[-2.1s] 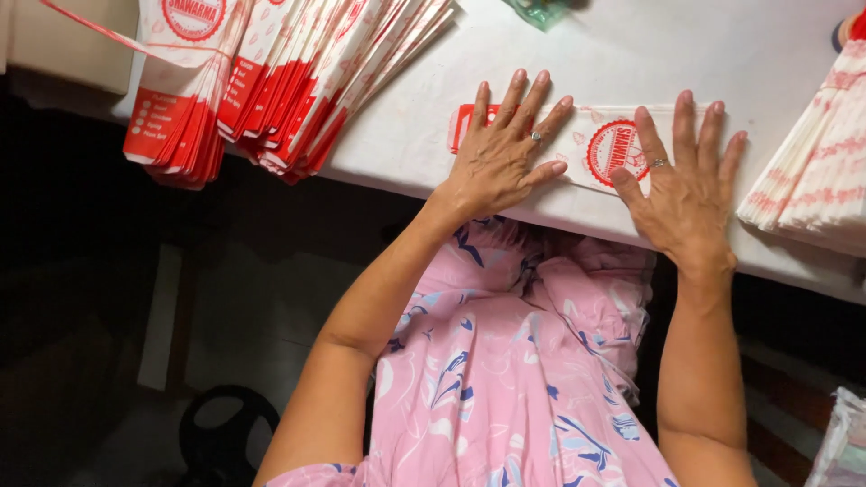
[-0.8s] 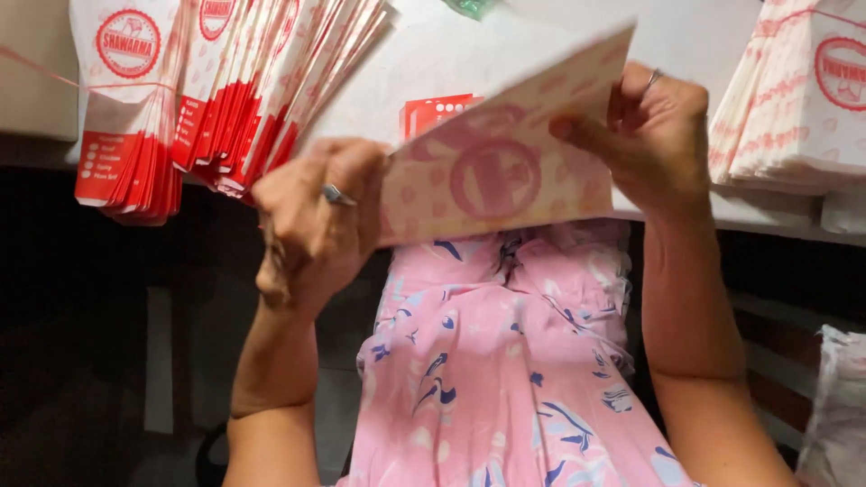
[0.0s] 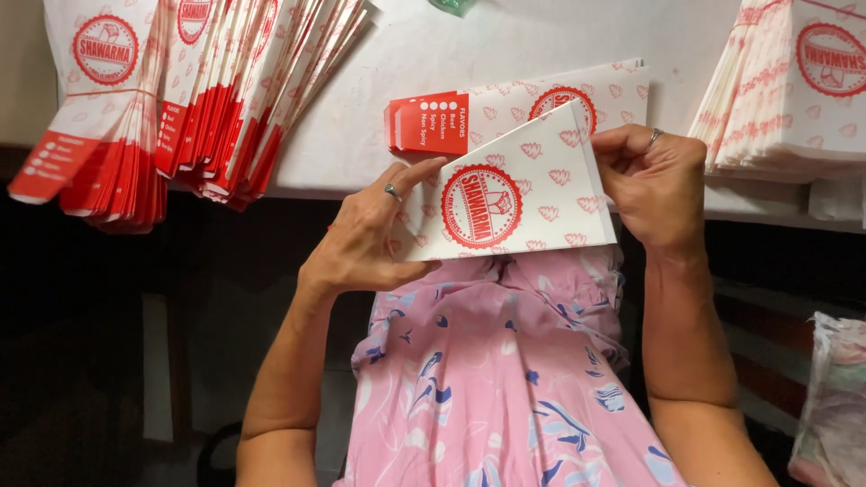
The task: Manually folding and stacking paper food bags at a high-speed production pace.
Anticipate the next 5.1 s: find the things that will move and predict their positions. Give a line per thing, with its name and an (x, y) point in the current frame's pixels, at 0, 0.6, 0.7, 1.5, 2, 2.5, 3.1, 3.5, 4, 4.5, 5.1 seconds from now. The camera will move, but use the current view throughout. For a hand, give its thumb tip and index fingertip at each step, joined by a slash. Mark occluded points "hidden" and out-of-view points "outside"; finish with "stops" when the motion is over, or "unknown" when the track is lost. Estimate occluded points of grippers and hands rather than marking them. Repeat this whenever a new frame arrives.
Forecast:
bunch of nested shawarma bags: (494, 200) (270, 185) (269, 189) (332, 127) (336, 131) (336, 131) (336, 131) (337, 131) (345, 141) (404, 170) (449, 177)
red and white paper bag: hidden (532, 125) (531, 127) (456, 100) hidden hidden hidden hidden hidden hidden hidden
red and white paper bag: hidden hidden hidden (559, 131) (567, 135) (556, 129) (528, 131) (528, 131) (528, 131) hidden hidden
left hand: (430, 266)/(440, 160) (270, 263)/(222, 185) (272, 266)/(220, 192) (350, 181)/(278, 121) (480, 164)/(477, 143) (457, 117)/(452, 119) (461, 159)/(448, 137) (368, 187)/(297, 133) (349, 200)/(303, 148) (361, 238)/(354, 179) (400, 248)/(385, 162)
right hand: (578, 158)/(583, 143) (650, 122)/(650, 115) (649, 121)/(645, 119) (693, 115)/(693, 104) (687, 129)/(686, 110) (653, 118)/(658, 118) (542, 167)/(556, 82) (562, 174)/(518, 88) (561, 188)/(517, 92) (496, 114)/(496, 80) (540, 130)/(542, 105)

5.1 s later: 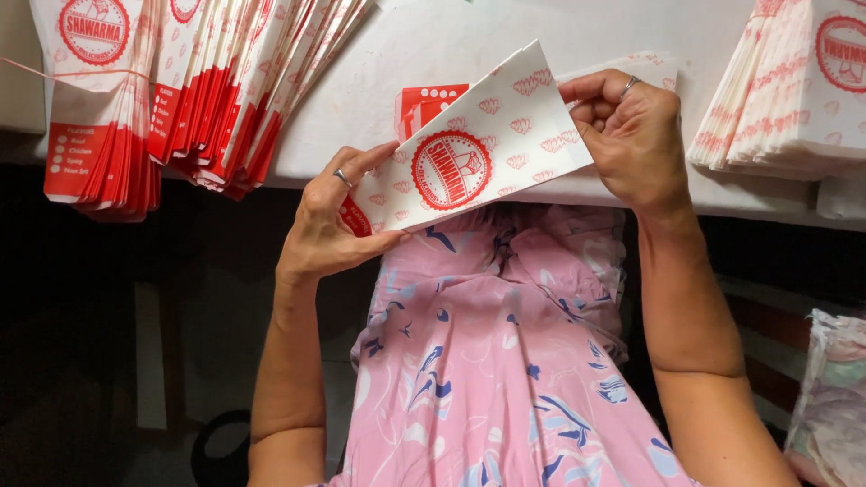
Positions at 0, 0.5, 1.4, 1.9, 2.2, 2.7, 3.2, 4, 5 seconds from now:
bunch of nested shawarma bags: (460, 162) (391, 150) (346, 121) (346, 121) (346, 121) (346, 121) (346, 118) (315, 120) (465, 165)
red and white paper bag: hidden (582, 83) (590, 127) (544, 147) (564, 112) hidden hidden hidden hidden
red and white paper bag: hidden hidden hidden hidden (618, 202) (552, 110) (539, 119) stops
left hand: (408, 235)/(395, 146) (351, 213)/(327, 130) (514, 102)/(506, 101) (514, 116)/(506, 107) (512, 59)/(505, 62) (507, 172)/(503, 147) (359, 182)/(307, 115) (297, 183)/(252, 130) (408, 235)/(397, 151)
right hand: (554, 117)/(557, 91) (684, 74)/(696, 54) (688, 139)/(703, 112) (569, 108)/(562, 110) (730, 257)/(722, 221) (611, 134)/(580, 125) (560, 179)/(545, 79) (544, 178)/(539, 73) (568, 112)/(580, 78)

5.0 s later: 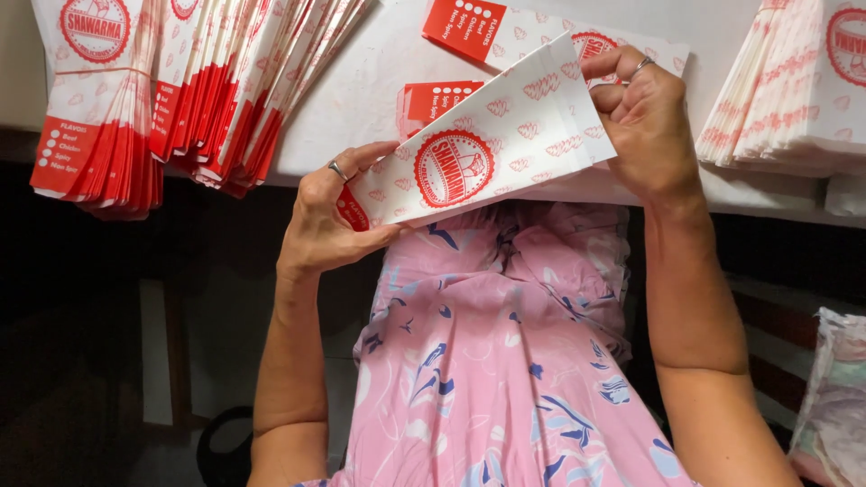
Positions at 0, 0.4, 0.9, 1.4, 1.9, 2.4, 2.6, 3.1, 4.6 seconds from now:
bunch of nested shawarma bags: (460, 162) (395, 157) (324, 135) (478, 169) (412, 172) (371, 161) (464, 173) (460, 184) (451, 193)
red and white paper bag: (585, 101) (563, 94) (554, 87) (520, 77) (520, 77) hidden hidden hidden hidden
red and white paper bag: hidden hidden hidden (600, 123) (567, 116) (538, 75) (538, 75) (538, 75) hidden
red and white paper bag: hidden hidden hidden hidden hidden hidden hidden (580, 139) (526, 78)
left hand: (404, 233)/(392, 149) (342, 224)/(324, 153) (300, 221)/(256, 154) (422, 236)/(413, 156) (360, 238)/(347, 167) (339, 237)/(301, 172) (403, 238)/(393, 167) (415, 252)/(400, 171) (399, 255)/(389, 180)
right hand: (564, 109)/(577, 75) (657, 41)/(649, 76) (678, 82)/(672, 83) (566, 126)/(577, 113) (671, 72)/(659, 89) (733, 91)/(727, 54) (576, 145)/(592, 113) (591, 131)/(594, 100) (571, 144)/(580, 131)

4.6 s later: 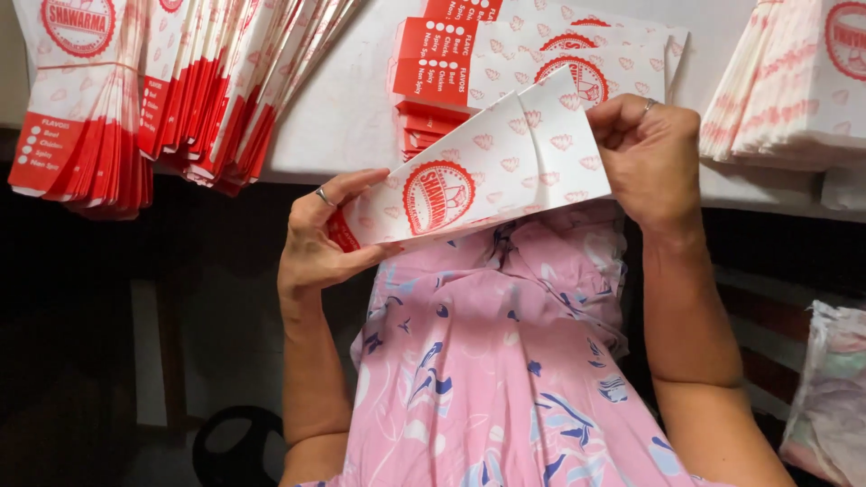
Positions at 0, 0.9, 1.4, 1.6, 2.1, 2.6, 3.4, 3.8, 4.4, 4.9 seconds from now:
stack of flat shawarma bags: (433, 133) (433, 133) (433, 133) (433, 133) (433, 133) (433, 133) (433, 133) (550, 126) (547, 104) (541, 98)
bunch of nested shawarma bags: (447, 189) (280, 182) (417, 204) (408, 199) (257, 191) (362, 155) (562, 103) (565, 91) hidden hidden
red and white paper bag: (566, 138) (548, 89) (511, 85) (511, 85) hidden hidden hidden hidden hidden hidden
red and white paper bag: hidden hidden (532, 149) (527, 156) (553, 105) (552, 124) hidden hidden hidden hidden
left hand: (395, 253)/(383, 177) (253, 267)/(203, 213) (362, 264)/(346, 194) (361, 264)/(345, 188) (241, 279)/(196, 223) (325, 243)/(286, 166) (491, 151)/(512, 53) (503, 164)/(562, 3) (485, 130)/(540, 32) (479, 151)/(521, 32)
right hand: (567, 137)/(577, 124) (668, 80)/(676, 77) (550, 146)/(566, 115) (592, 126)/(596, 118) (679, 79)/(677, 76) (725, 77)/(716, 59) (697, 90)/(685, 74) (588, 182)/(590, 6) (590, 183)/(553, 31) (602, 157)/(570, 20)

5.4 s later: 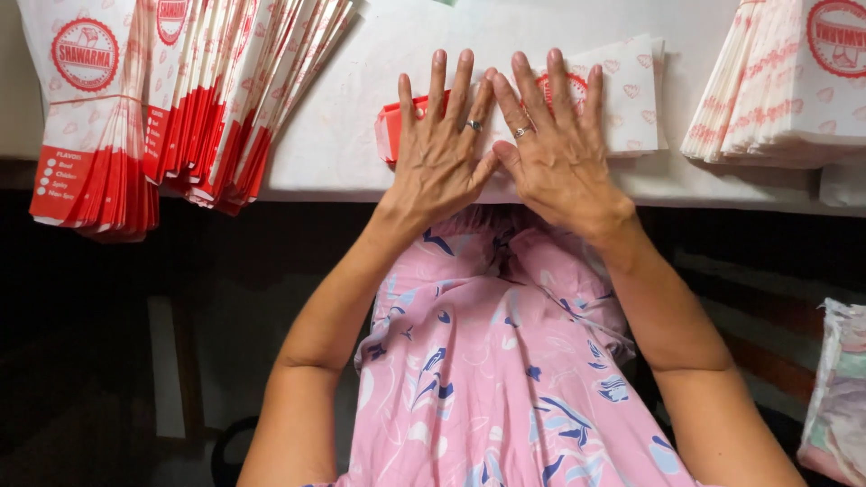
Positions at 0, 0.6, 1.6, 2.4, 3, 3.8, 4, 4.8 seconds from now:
bunch of nested shawarma bags: hidden hidden hidden (300, 106) (487, 169) (241, 203) (289, 191) (459, 201)
red and white paper bag: hidden hidden hidden hidden hidden (513, 119) (498, 108) (498, 108)
left hand: (506, 148)/(490, 71) (488, 147)/(474, 82) (206, 71)/(180, 77) (280, 167)/(232, 87) (425, 249)/(419, 152) (229, 289)/(176, 218) (264, 283)/(223, 204) (416, 275)/(403, 181)
right hand: (495, 142)/(496, 75) (579, 132)/(615, 57) (607, 121)/(617, 98) (629, 85)/(619, 71) (592, 125)/(592, 106) (641, 89)/(645, 89) (671, 94)/(654, 88) (558, 145)/(548, 121)

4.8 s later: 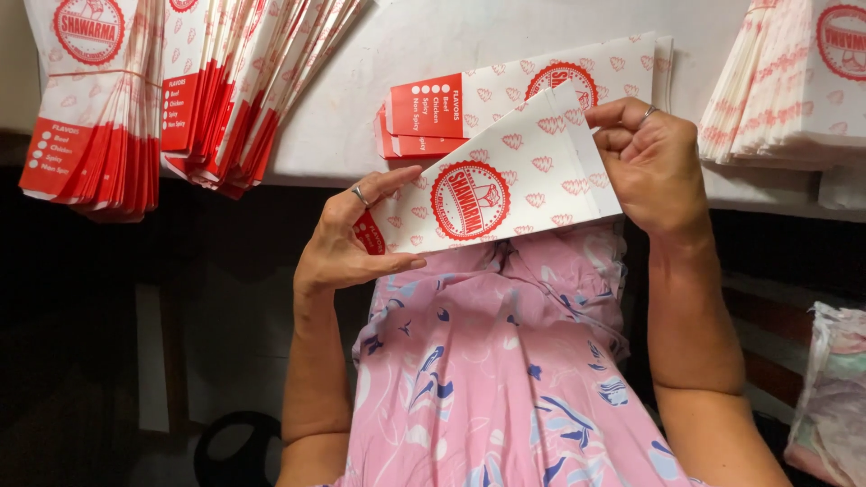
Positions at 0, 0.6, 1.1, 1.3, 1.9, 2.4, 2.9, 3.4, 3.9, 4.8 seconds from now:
bunch of nested shawarma bags: (476, 192) (269, 191) (465, 192) (468, 193) (442, 199) (296, 199) (459, 205) (284, 187) (395, 182) (457, 198)
red and white paper bag: (593, 156) (548, 108) (519, 85) (519, 85) (519, 85) hidden hidden hidden hidden hidden
red and white paper bag: hidden hidden hidden (585, 151) (579, 143) (530, 52) stops
red and white paper bag: hidden hidden hidden hidden hidden hidden (577, 161) (556, 106) stops
left hand: (429, 265)/(420, 170) (261, 274)/(212, 203) (420, 265)/(407, 178) (427, 265)/(415, 174) (390, 266)/(383, 187) (268, 287)/(224, 217) (408, 269)/(403, 186) (266, 271)/(225, 198) (351, 257)/(325, 178) (405, 265)/(396, 179)
right hand: (575, 141)/(567, 116) (673, 100)/(676, 97) (541, 158)/(547, 143) (556, 150)/(560, 136) (586, 117)/(602, 112) (704, 105)/(691, 89) (569, 152)/(571, 141) (681, 92)/(681, 78) (756, 73)/(743, 31) (583, 146)/(592, 129)

